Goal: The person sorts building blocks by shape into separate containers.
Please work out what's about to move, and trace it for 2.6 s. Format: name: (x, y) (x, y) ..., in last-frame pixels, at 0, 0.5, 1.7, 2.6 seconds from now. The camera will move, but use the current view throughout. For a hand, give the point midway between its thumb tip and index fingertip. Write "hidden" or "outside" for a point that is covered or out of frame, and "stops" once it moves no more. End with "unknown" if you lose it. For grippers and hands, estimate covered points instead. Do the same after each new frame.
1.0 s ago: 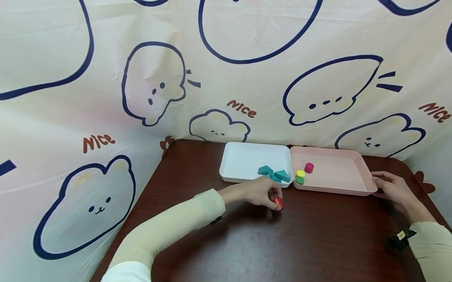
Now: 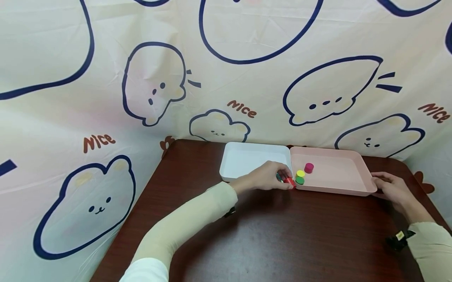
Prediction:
red block: (291, 182) (295, 175) (306, 172) hidden
left hand: (287, 184) (293, 177) (303, 173) unknown

